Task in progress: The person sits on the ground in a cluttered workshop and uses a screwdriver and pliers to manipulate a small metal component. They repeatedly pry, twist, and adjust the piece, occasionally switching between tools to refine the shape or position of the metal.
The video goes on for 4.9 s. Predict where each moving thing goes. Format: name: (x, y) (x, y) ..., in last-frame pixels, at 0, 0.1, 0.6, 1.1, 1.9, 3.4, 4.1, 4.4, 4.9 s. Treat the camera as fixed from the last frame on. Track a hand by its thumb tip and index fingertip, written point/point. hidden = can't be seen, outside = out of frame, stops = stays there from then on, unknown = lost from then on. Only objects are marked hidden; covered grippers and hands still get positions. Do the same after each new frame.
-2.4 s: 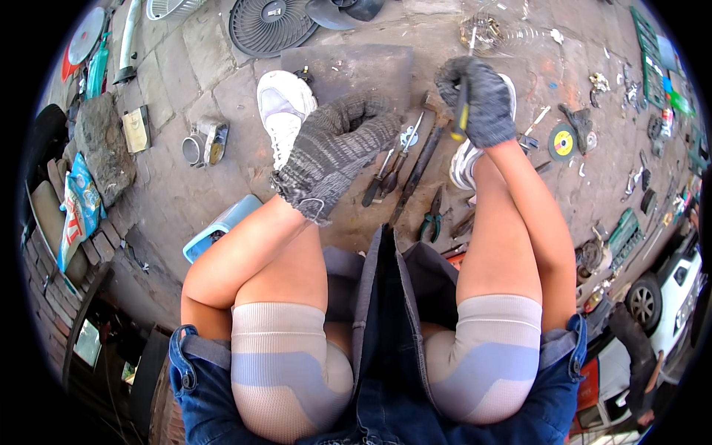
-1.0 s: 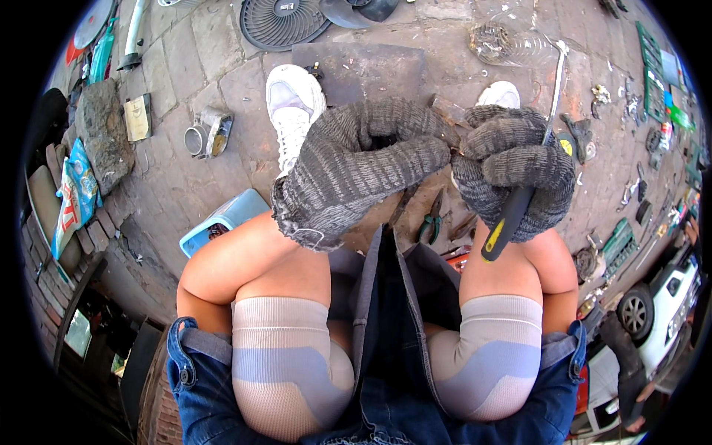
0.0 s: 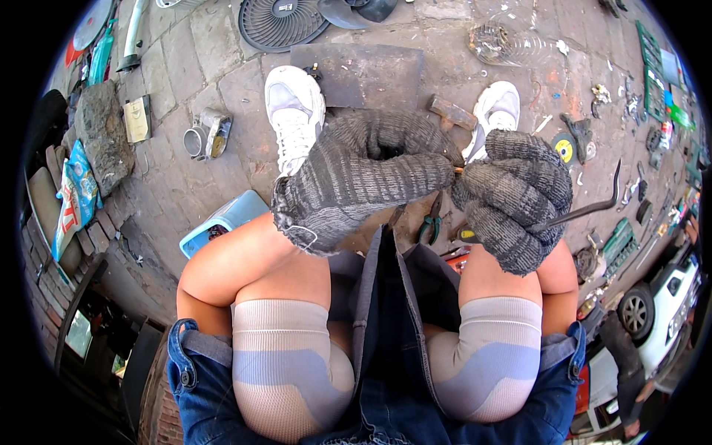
bent screwdriver with black and yellow handle: (534, 227) (530, 231) (534, 191) (576, 179) (535, 96) (488, 136) (490, 151) (487, 157) (503, 170)
small metal component with brass tip: hidden hidden hidden hidden hidden (432, 132) (438, 143) (436, 152) (440, 155)
left hand: (441, 173)/(451, 156) (437, 175)/(449, 159) (438, 172)/(442, 143) (436, 147)/(438, 139) (345, 75)/(343, 61) (414, 144)/(420, 119) (422, 159)/(428, 123) (422, 156)/(430, 120) (421, 156)/(437, 121)
right hand: (467, 213)/(462, 198) (465, 213)/(458, 197) (483, 200)/(483, 188) (525, 126)/(555, 133) (513, 70)/(529, 59) (457, 141)/(458, 114) (458, 166)/(459, 132) (450, 173)/(452, 143) (450, 168)/(459, 140)

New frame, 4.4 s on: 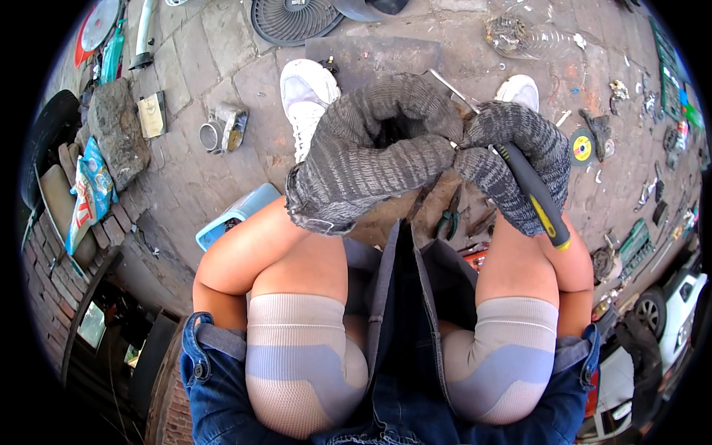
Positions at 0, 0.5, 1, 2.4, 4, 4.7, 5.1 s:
bent screwdriver with black and yellow handle: (506, 152) (522, 166) (525, 161) (502, 202) (505, 206) (488, 204) (484, 205)
small metal component with brass tip: (455, 146) (458, 149) (459, 135) (431, 98) (424, 102) (423, 97) (421, 93)
left hand: (440, 150)/(449, 113) (439, 150)/(455, 115) (440, 138)/(449, 115) (414, 106)/(415, 94) (411, 111)/(405, 96) (409, 107)/(404, 95) (409, 105)/(404, 92)
right hand: (468, 168)/(471, 137) (469, 163)/(477, 135) (482, 157)/(496, 130) (474, 199)/(469, 182) (464, 195)/(466, 175) (469, 214)/(457, 194) (468, 217)/(458, 198)

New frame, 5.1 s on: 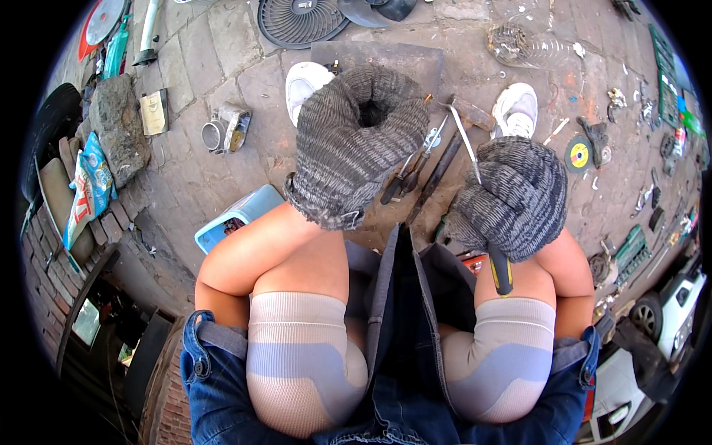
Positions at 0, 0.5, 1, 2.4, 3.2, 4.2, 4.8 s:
bent screwdriver with black and yellow handle: (486, 209) (486, 209) (479, 217) (502, 220) (474, 211) (486, 226) (466, 197)
small metal component with brass tip: (428, 99) (431, 101) (420, 114) (433, 116) (427, 118) (434, 124) (412, 104)
left hand: (417, 110)/(413, 98) (420, 113)/(412, 99) (406, 122)/(399, 103) (412, 112)/(417, 107) (415, 121)/(414, 120) (417, 125)/(414, 110) (395, 100)/(404, 99)
right hand: (470, 221)/(461, 202) (465, 209)/(459, 189) (461, 216)/(446, 198) (470, 208)/(471, 178) (462, 210)/(447, 191) (461, 215)/(453, 194) (450, 198)/(441, 182)

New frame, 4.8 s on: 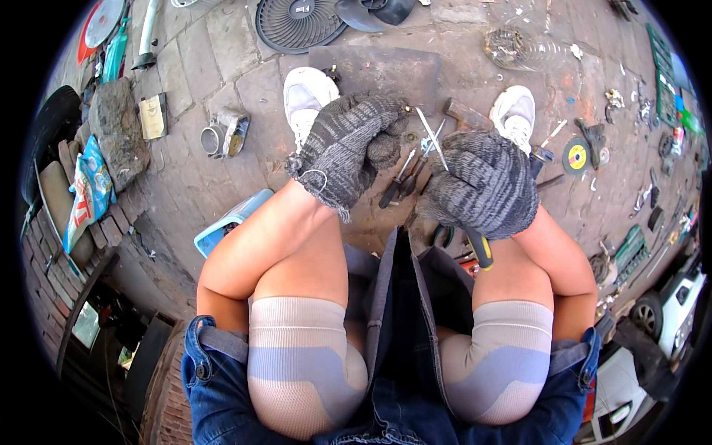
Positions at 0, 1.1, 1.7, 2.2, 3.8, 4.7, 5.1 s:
bent screwdriver with black and yellow handle: (462, 200) (478, 205) (471, 212) (479, 215) (470, 219) (419, 215) (514, 150)
small metal component with brass tip: (406, 109) (411, 107) (431, 110) (424, 105) (415, 102) (404, 117) (409, 100)
left hand: (388, 105)/(398, 104) (387, 111)/(403, 100) (411, 118)/(422, 115) (406, 107)/(403, 103) (400, 111)/(394, 99) (404, 120)/(391, 106) (393, 101)/(397, 101)
right hand: (446, 202)/(436, 186) (462, 208)/(450, 192) (450, 217)/(440, 196) (466, 219)/(456, 199) (459, 220)/(442, 204) (418, 205)/(411, 192) (493, 161)/(495, 128)

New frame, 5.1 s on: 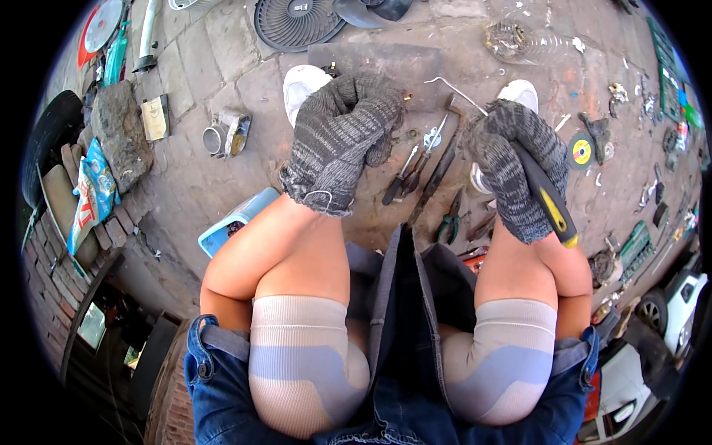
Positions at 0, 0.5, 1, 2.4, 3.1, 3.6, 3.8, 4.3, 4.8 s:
bent screwdriver with black and yellow handle: (514, 145) (499, 185) (517, 179) (506, 199) (511, 198) (508, 204) (501, 202) (523, 200) (505, 208)
small metal component with brass tip: (406, 97) (410, 96) (417, 103) (412, 109) (415, 107) (417, 112) (413, 118) (418, 111) (412, 120)
left hand: (390, 97)/(395, 98) (395, 100)/(391, 90) (407, 114)/(398, 96) (402, 120)/(388, 97) (404, 122)/(390, 99) (406, 124)/(393, 99) (406, 125)/(394, 102) (396, 104)/(409, 100) (393, 108)/(406, 104)
right hand: (493, 156)/(494, 123) (467, 189)/(471, 166) (482, 172)/(469, 157) (473, 190)/(478, 175) (474, 185)/(480, 172) (476, 191)/(478, 177) (472, 197)/(456, 175) (482, 187)/(470, 165) (470, 173)/(461, 157)

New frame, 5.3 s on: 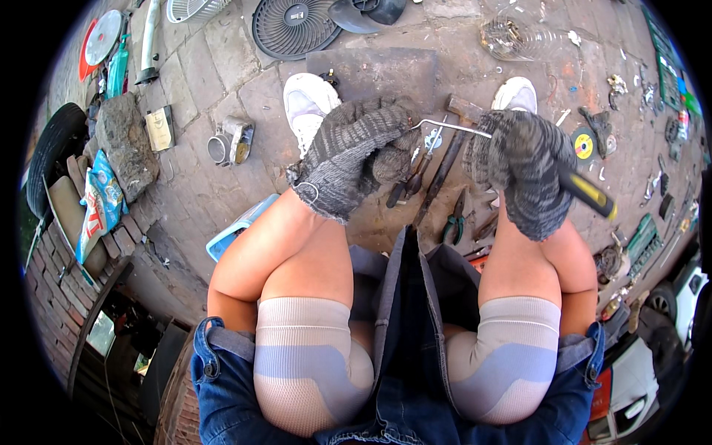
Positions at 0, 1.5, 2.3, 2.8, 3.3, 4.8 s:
bent screwdriver with black and yellow handle: (532, 158) (481, 138) (481, 158) (483, 218) (481, 220) (465, 210)
small metal component with brass tip: (413, 127) (417, 136) (437, 131) (415, 117) (413, 118) (420, 132)
left hand: (397, 111)/(403, 122) (397, 121)/(406, 104) (421, 150)/(420, 121) (407, 140)/(402, 120) (408, 141)/(402, 120) (416, 158)/(405, 135)
right hand: (518, 136)/(500, 143) (439, 160)/(451, 117) (468, 149)/(457, 120) (470, 221)/(457, 202) (464, 220)/(449, 190) (453, 209)/(445, 183)

